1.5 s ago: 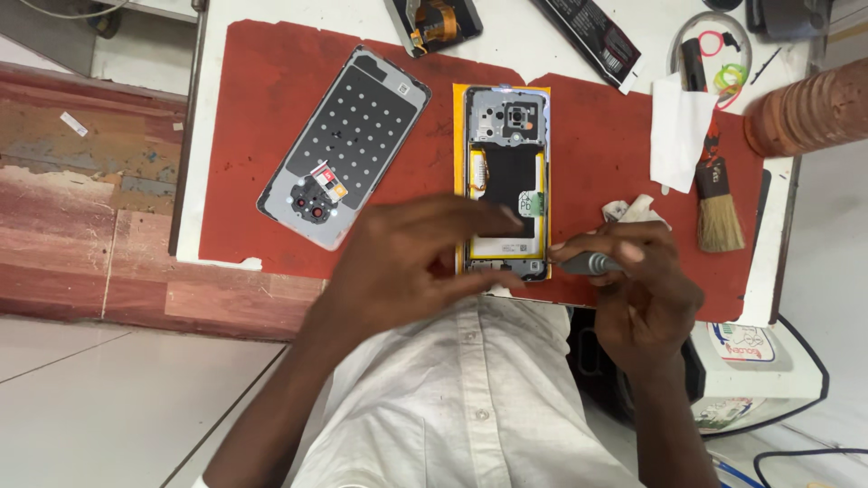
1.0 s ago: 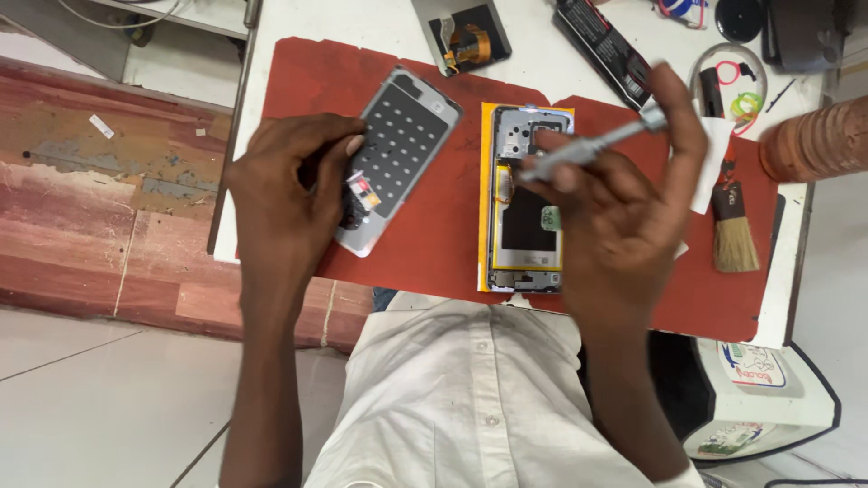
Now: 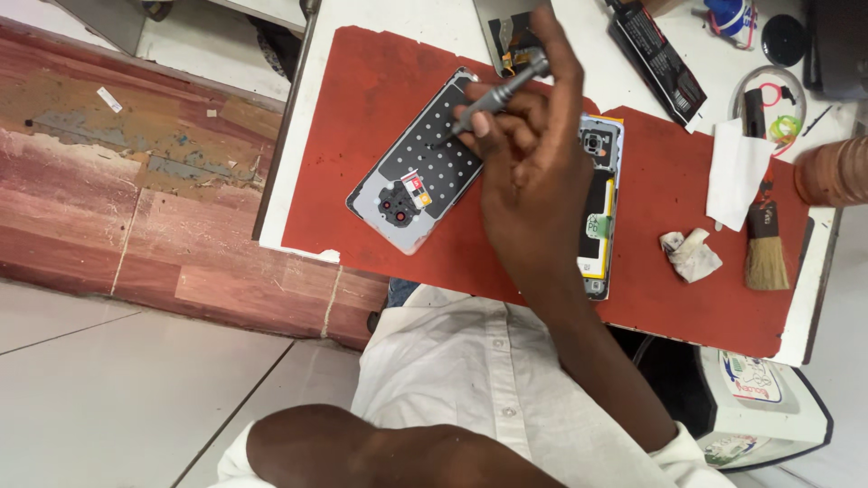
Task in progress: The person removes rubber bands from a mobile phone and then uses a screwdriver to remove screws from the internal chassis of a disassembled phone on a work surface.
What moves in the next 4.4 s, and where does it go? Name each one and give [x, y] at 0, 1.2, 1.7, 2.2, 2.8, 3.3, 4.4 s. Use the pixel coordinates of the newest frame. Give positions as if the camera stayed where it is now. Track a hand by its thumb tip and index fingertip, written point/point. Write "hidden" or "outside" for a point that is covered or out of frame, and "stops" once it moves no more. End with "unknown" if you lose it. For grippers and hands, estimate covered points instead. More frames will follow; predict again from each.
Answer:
silver precision screwdriver: [494, 99] [507, 97] [628, 121] [712, 175] [721, 214] [692, 215] [691, 224]
left hand: outside outside outside [631, 473]/[651, 479] [627, 234]/[644, 180] [613, 236]/[630, 215] [595, 238]/[619, 216]
right hand: [478, 107]/[546, 25] [497, 102]/[568, 15] [626, 135]/[711, 66] [721, 185]/[785, 148] [731, 227]/[798, 187] [701, 228]/[768, 184] [701, 239]/[774, 197]

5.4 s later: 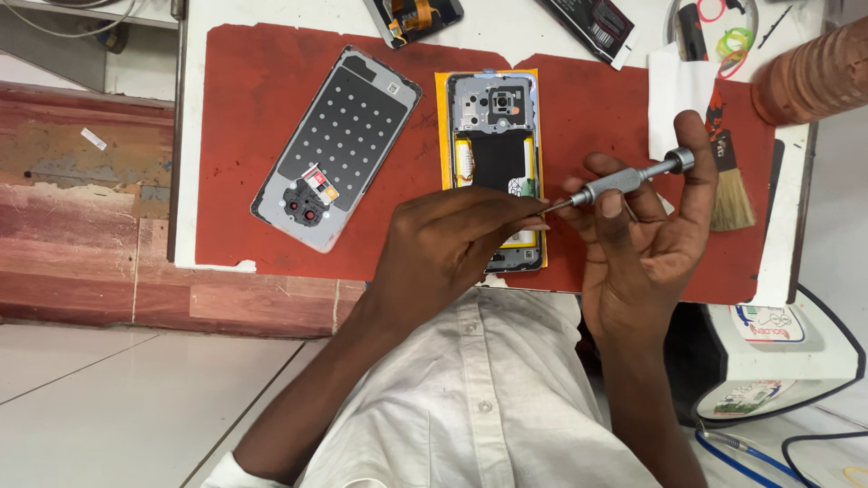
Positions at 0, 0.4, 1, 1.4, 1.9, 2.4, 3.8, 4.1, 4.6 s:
silver precision screwdriver: [620, 183] [623, 185] [635, 193] [616, 233] [611, 235] [607, 237] [566, 269] [562, 263] [591, 252]
left hand: [523, 225]/[536, 199] [525, 224]/[535, 198] [525, 227]/[532, 204] [482, 212]/[489, 195] [479, 212]/[486, 193] [482, 212]/[486, 193] [482, 215]/[486, 196] [487, 223]/[491, 202] [490, 242]/[495, 224]
right hand: [611, 197]/[687, 135] [610, 198]/[692, 139] [625, 207]/[716, 150] [598, 241]/[680, 178] [589, 241]/[669, 184] [586, 245]/[661, 189] [576, 265]/[583, 244] [584, 259]/[570, 241] [575, 254]/[643, 206]

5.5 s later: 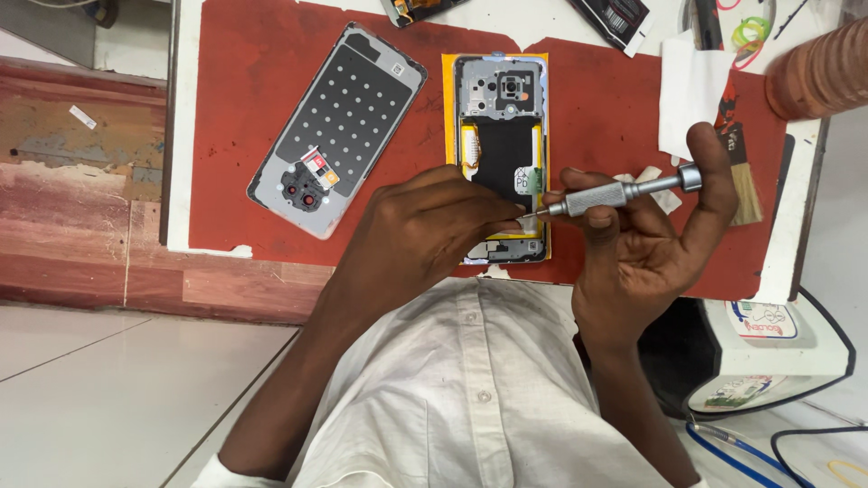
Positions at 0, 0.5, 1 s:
silver precision screwdriver: [610, 197] [622, 203] [599, 235]
left hand: [504, 235]/[509, 216] [497, 228]/[507, 210] [497, 218]/[506, 193]
right hand: [597, 201]/[698, 155] [613, 201]/[713, 165] [582, 244]/[656, 194]

